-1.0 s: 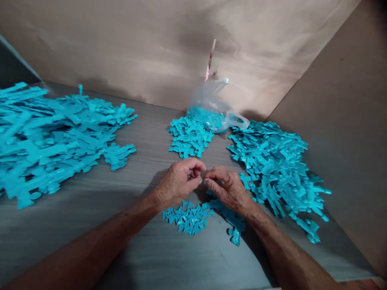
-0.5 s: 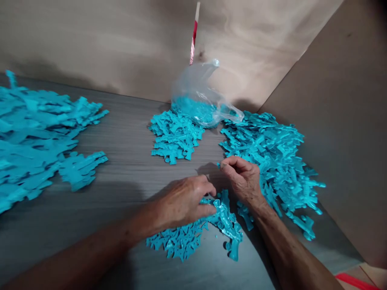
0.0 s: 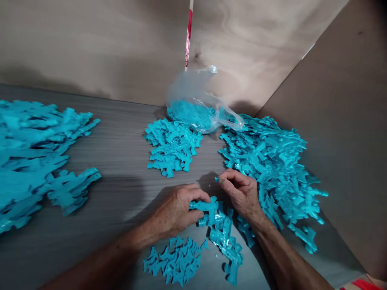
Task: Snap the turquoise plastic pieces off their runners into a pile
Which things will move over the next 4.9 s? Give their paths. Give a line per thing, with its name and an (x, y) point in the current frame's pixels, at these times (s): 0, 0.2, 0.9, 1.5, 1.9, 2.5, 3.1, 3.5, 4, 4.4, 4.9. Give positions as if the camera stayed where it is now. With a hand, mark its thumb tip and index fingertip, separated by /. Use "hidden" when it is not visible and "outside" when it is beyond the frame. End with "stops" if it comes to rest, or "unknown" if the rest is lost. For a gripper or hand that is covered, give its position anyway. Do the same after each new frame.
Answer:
turquoise toy gun body: (206, 209) (201, 199) (196, 189) (185, 180) (190, 182) (194, 188) stops
small turquoise plastic trigger: (216, 178) (216, 185) (205, 190) (193, 187) (201, 185) (205, 185) hidden hidden hidden hidden hidden
left hand: (200, 214)/(210, 206) (199, 205)/(206, 197) (199, 188)/(196, 196) (187, 191)/(189, 183) (184, 192)/(189, 183) (188, 192)/(189, 176) (189, 192)/(194, 182) (192, 196)/(196, 185) (189, 193)/(193, 182) stops
right hand: (221, 181)/(220, 185) (220, 186)/(219, 190) (207, 191)/(207, 195) (195, 187)/(197, 188) (204, 185)/(205, 187) (208, 185)/(210, 189) (200, 190)/(201, 194) (198, 194)/(199, 196) (198, 195)/(198, 200) (197, 198)/(197, 203) (199, 197)/(195, 197)

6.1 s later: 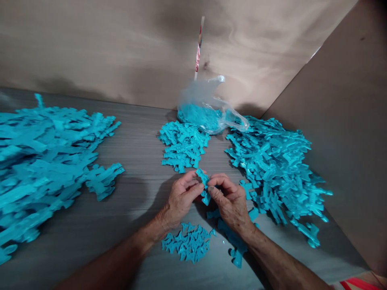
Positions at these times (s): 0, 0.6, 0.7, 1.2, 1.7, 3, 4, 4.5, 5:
right hand: (210, 187)/(208, 188) (210, 188)/(208, 190) (210, 188)/(208, 190) (211, 189)/(208, 190) (211, 188)/(209, 188) (213, 190)/(212, 191) (213, 190)/(214, 191) (209, 194)/(221, 193) (211, 191)/(220, 186)

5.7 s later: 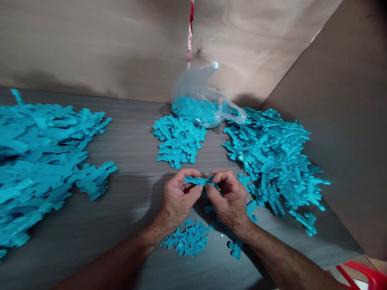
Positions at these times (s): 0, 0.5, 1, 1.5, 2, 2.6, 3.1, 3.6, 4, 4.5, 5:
turquoise toy gun body: (200, 181) (199, 183) (200, 180) (202, 181) (202, 180) (187, 165) stops
turquoise toy gun body: hidden hidden hidden hidden hidden (225, 209) (216, 209) (222, 190) (208, 196) (203, 199) (203, 199)
left hand: (202, 187)/(199, 177) (201, 188)/(200, 180) (199, 180)/(197, 173) (198, 180)/(199, 174) (198, 182)/(200, 175) (190, 185)/(195, 184) (184, 218)/(185, 224) (178, 216)/(187, 226) (182, 218)/(192, 227) (181, 218)/(189, 226) (181, 218)/(192, 228)
right hand: (210, 186)/(214, 185) (208, 186)/(212, 185) (209, 182)/(213, 175) (204, 187)/(208, 178) (206, 186)/(210, 178) (222, 190)/(217, 188) (213, 210)/(212, 210) (216, 178)/(216, 179) (209, 179)/(210, 177) (211, 177)/(211, 179) (209, 180)/(210, 181)

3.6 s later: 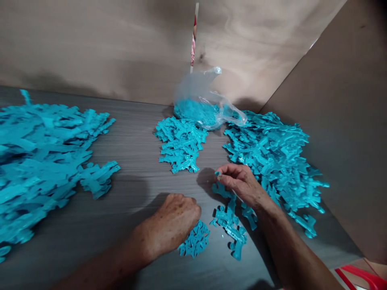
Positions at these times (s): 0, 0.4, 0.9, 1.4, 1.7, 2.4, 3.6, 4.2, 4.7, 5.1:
turquoise toy gun body: (223, 190) (210, 196) (205, 199) (205, 199) (205, 199) (205, 199) (204, 200) (204, 183) stops
small turquoise plastic trigger: hidden hidden hidden hidden hidden (202, 192) (217, 173) (212, 181) (208, 184) (206, 187)
left hand: (180, 216)/(189, 226) (183, 217)/(193, 227) (183, 217)/(191, 226) (183, 218)/(193, 228) (181, 216)/(188, 226) (201, 191)/(198, 191) (196, 195)/(202, 187) (199, 183)/(199, 177) (198, 184)/(201, 178) (204, 183)/(204, 190)
right hand: (218, 179)/(217, 180) (210, 179)/(211, 177) (212, 178)/(213, 179) (210, 180)/(211, 181) (209, 183)/(210, 183) (205, 191)/(201, 187) (217, 173)/(216, 172) (213, 184)/(214, 179) (210, 185)/(209, 181) (208, 190)/(207, 181)

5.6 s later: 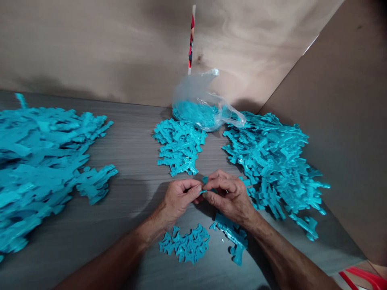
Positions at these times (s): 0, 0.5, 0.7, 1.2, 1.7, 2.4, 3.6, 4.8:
turquoise toy gun body: (203, 185) (201, 182) (199, 183) (199, 186) (199, 188) (201, 187) (201, 172) (185, 172)
turquoise toy gun body: (235, 236) (235, 236) (235, 236) (235, 236) (235, 236) (235, 236) (239, 233) (242, 228)
left hand: (204, 187)/(204, 196) (200, 188)/(201, 180) (199, 188)/(201, 180) (199, 191)/(204, 181) (200, 191)/(203, 185) (198, 190)/(203, 186) (194, 191)/(200, 186) (205, 233)/(204, 232)
right hand: (205, 194)/(202, 191) (213, 187)/(211, 188) (211, 188)/(207, 190) (207, 188)/(210, 189) (209, 188)/(207, 190) (209, 190)/(213, 183) (227, 212)/(220, 212) (238, 206)/(230, 208)

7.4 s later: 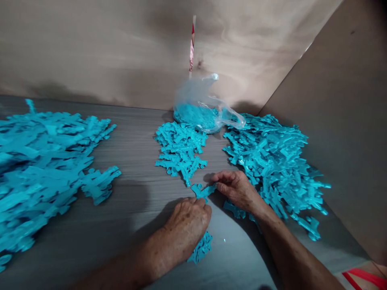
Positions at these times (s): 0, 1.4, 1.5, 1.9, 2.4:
small turquoise plastic trigger: hidden (205, 192) (206, 195) (205, 195) (220, 181)
left hand: (194, 220)/(204, 221) (204, 196)/(203, 194) (205, 194)/(204, 192) (205, 195)/(205, 193) (198, 197)/(205, 184)
right hand: (217, 186)/(211, 184) (211, 196)/(211, 199) (209, 197)/(209, 199) (208, 198)/(209, 201) (223, 181)/(229, 183)

